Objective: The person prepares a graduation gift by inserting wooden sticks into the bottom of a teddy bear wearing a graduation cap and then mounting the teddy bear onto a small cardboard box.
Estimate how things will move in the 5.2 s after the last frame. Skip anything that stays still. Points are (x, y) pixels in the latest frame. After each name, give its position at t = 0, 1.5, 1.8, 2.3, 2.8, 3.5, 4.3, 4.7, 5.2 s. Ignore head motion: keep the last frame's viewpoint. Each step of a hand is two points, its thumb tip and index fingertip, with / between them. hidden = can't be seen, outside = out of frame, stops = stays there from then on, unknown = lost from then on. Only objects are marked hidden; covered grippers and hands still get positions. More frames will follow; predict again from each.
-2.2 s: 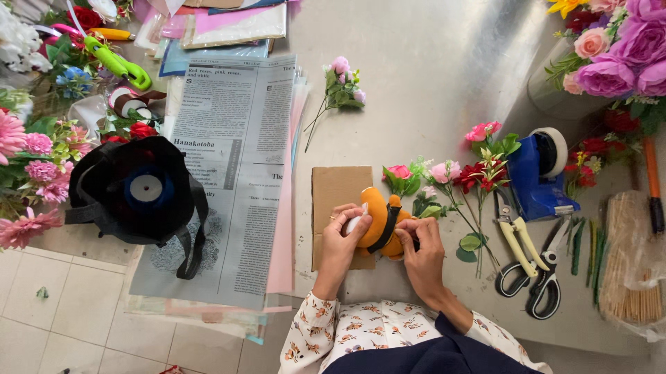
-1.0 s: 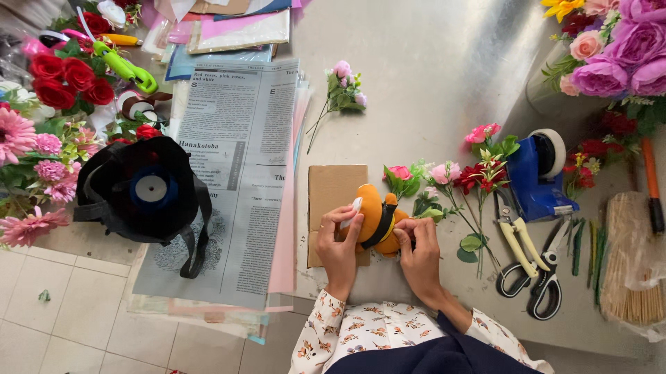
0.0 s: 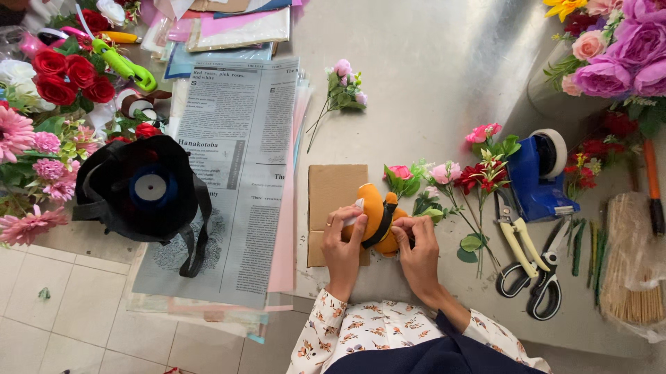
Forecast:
orange teddy bear with graduation cap: (379, 221) (383, 223) (382, 220) (378, 221) (397, 232) (399, 231) (411, 242) (417, 245) (419, 245)
thin wooden stick: hidden (403, 224) (399, 220) (407, 224) (352, 207) (339, 220) (345, 219) (350, 218) (353, 216)
left hand: (364, 220)/(361, 218) (366, 219)/(364, 214) (369, 221)/(360, 211) (377, 219)/(346, 193) (386, 227)/(371, 195) (348, 227)/(362, 199) (363, 229)/(379, 206) (370, 228)/(386, 205) (376, 231)/(391, 206)
right hand: (395, 229)/(396, 231) (400, 227)/(403, 229) (397, 225)/(399, 223) (435, 241)/(434, 236) (434, 248)/(431, 244) (450, 249)/(444, 245) (443, 261)/(433, 237) (441, 260)/(435, 239) (434, 258)/(437, 243)

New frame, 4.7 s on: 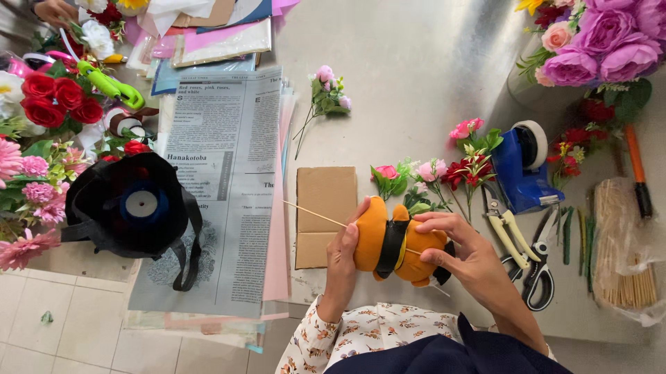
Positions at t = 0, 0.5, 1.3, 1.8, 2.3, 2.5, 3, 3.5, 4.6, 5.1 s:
orange teddy bear with graduation cap: (401, 244) (403, 244) (382, 240) (374, 243) (376, 245) (390, 249) (412, 252) (390, 239) (413, 218) (412, 222)
thin wooden stick: (333, 221) (337, 219) (322, 221) (316, 224) (320, 226) (331, 228) (363, 217) (341, 205) (352, 212) (344, 208)
thin wooden stick: (471, 227) (471, 227) (471, 227) (471, 227) (471, 227) (471, 227) (471, 227) (460, 215) (440, 233) hidden
left hand: (353, 230)/(369, 207) (358, 233)/(374, 208) (344, 228)/(347, 203) (337, 231)/(342, 207) (338, 232)/(342, 209) (354, 235)/(356, 213) (398, 272)/(347, 225) (378, 251)/(353, 226) (409, 250)/(372, 227) (393, 249)/(358, 225)
right hand: (425, 258)/(418, 237) (418, 256)/(420, 241) (403, 251)/(408, 245) (399, 252)/(399, 252) (404, 255)/(403, 258) (411, 263)/(413, 248) (425, 270)/(429, 239) (459, 209)/(466, 206) (438, 238)/(442, 234) (475, 242)/(484, 197)

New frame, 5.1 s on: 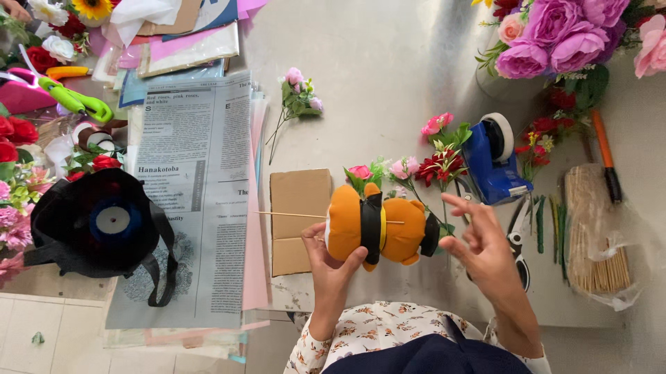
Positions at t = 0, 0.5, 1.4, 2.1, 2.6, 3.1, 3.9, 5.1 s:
orange teddy bear with graduation cap: (381, 225) (391, 231) (375, 220) (371, 217) (320, 219) (319, 214) (358, 218) (363, 213)
thin wooden stick: (312, 216) (325, 209) (313, 205) (313, 203) (262, 217) (262, 213) (300, 206) (306, 203)
thin wooden stick: hidden hidden hidden (388, 234) (502, 207) (475, 211) (498, 198) (407, 238)
left hand: (363, 254)/(328, 232) (393, 265)/(338, 233) (364, 238)/(333, 233) (365, 237)/(332, 232) (315, 233)/(287, 240) (314, 230)/(285, 238) (351, 235)/(320, 232) (359, 233)/(326, 230)
right hand: (441, 243)/(449, 197) (403, 259)/(423, 232) (450, 245)/(437, 213) (404, 249)/(399, 239) (545, 206)/(547, 201) (515, 226)/(525, 231) (482, 245)/(473, 228) (433, 257)/(418, 241)

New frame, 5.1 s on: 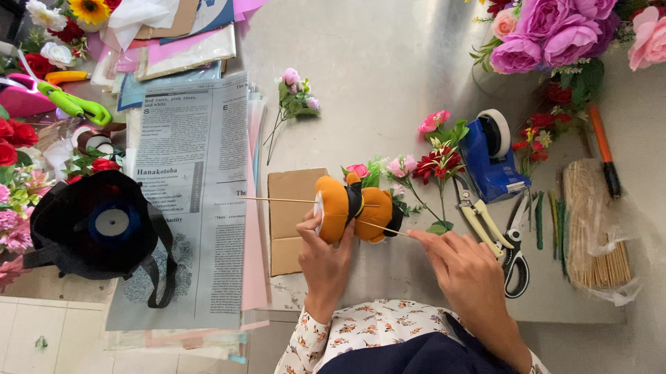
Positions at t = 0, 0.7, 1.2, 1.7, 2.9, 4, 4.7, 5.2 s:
orange teddy bear with graduation cap: (357, 210) (355, 209) (369, 214) (376, 216) (385, 224) stops
thin wooden stick: (300, 201) (301, 202) (311, 203) (322, 195) (329, 203) (334, 209) (331, 208) (339, 206)
left hand: (353, 230)/(321, 228) (353, 230)/(323, 227) (368, 235)/(333, 230) (355, 228)/(336, 216) (367, 241)/(350, 229) (368, 244)/(354, 238) (359, 244)/(351, 236) (369, 244)/(361, 237)
right hand: (426, 252)/(412, 236) (423, 254)/(409, 237) (414, 247)/(401, 235) (418, 243)/(408, 237) (408, 247)/(410, 245) (408, 250)/(408, 246) stops

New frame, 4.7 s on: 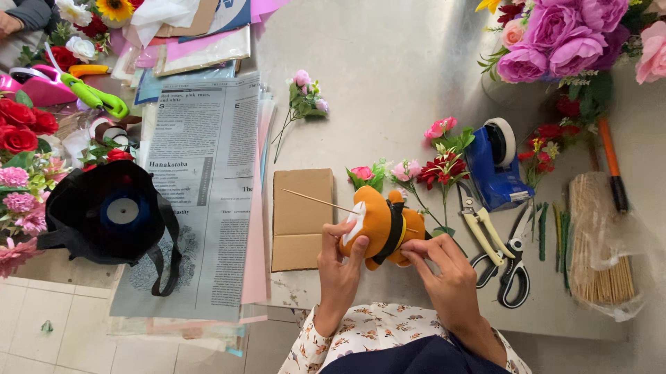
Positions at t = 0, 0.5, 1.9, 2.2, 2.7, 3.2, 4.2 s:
orange teddy bear with graduation cap: (387, 226) (392, 226) (391, 227) (393, 226) (378, 220) (379, 230) (371, 234)
thin wooden stick: (337, 207) (345, 206) (337, 200) (339, 200) (326, 192) (326, 198) (313, 213)
left hand: (363, 244)/(355, 235) (373, 244)/(365, 237) (365, 236)/(353, 239) (365, 237)/(352, 240) (347, 228)/(341, 218) (341, 227)/(332, 214) (348, 230)/(344, 207)
right hand: (407, 256)/(406, 252) (411, 255)/(411, 252) (417, 257)/(418, 252) (416, 255)/(418, 251) (412, 258)/(402, 245) (410, 262)/(402, 251) (423, 264)/(421, 254)

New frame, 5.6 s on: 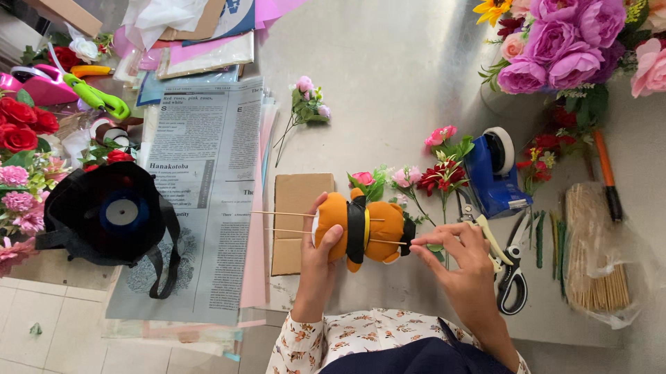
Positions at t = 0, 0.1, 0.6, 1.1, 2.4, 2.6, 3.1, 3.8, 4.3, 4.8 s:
orange teddy bear with graduation cap: (362, 230) (365, 230) (383, 236) (396, 253) (381, 249) (375, 244) (370, 242) (362, 248) (350, 251) (348, 246)
thin wooden stick: (300, 215) (303, 216) (323, 218) (348, 217) (342, 192) (333, 191) (329, 191) (332, 192) (325, 187) (321, 189)
thin wooden stick: (304, 232) (304, 232) (322, 235) (335, 232) (330, 207) (322, 207) (317, 205) (318, 201) (310, 200) (301, 193)
left hand: (341, 231)/(327, 201) (344, 232)/(329, 202) (370, 241)/(357, 210) (381, 255)/(376, 211) (351, 224)/(361, 214) (343, 221)/(352, 209) (337, 222)/(350, 208) (334, 230)/(341, 221) (318, 217)/(333, 205) (303, 201)/(323, 202)
right hand: (415, 256)/(417, 249) (413, 254)/(416, 249) (406, 257)/(410, 252) (418, 260)/(421, 217) (387, 246)/(391, 208) (387, 258)/(392, 212) (377, 257)/(379, 219) (365, 262)/(376, 228) (357, 268)/(371, 233) (357, 264)/(370, 228)

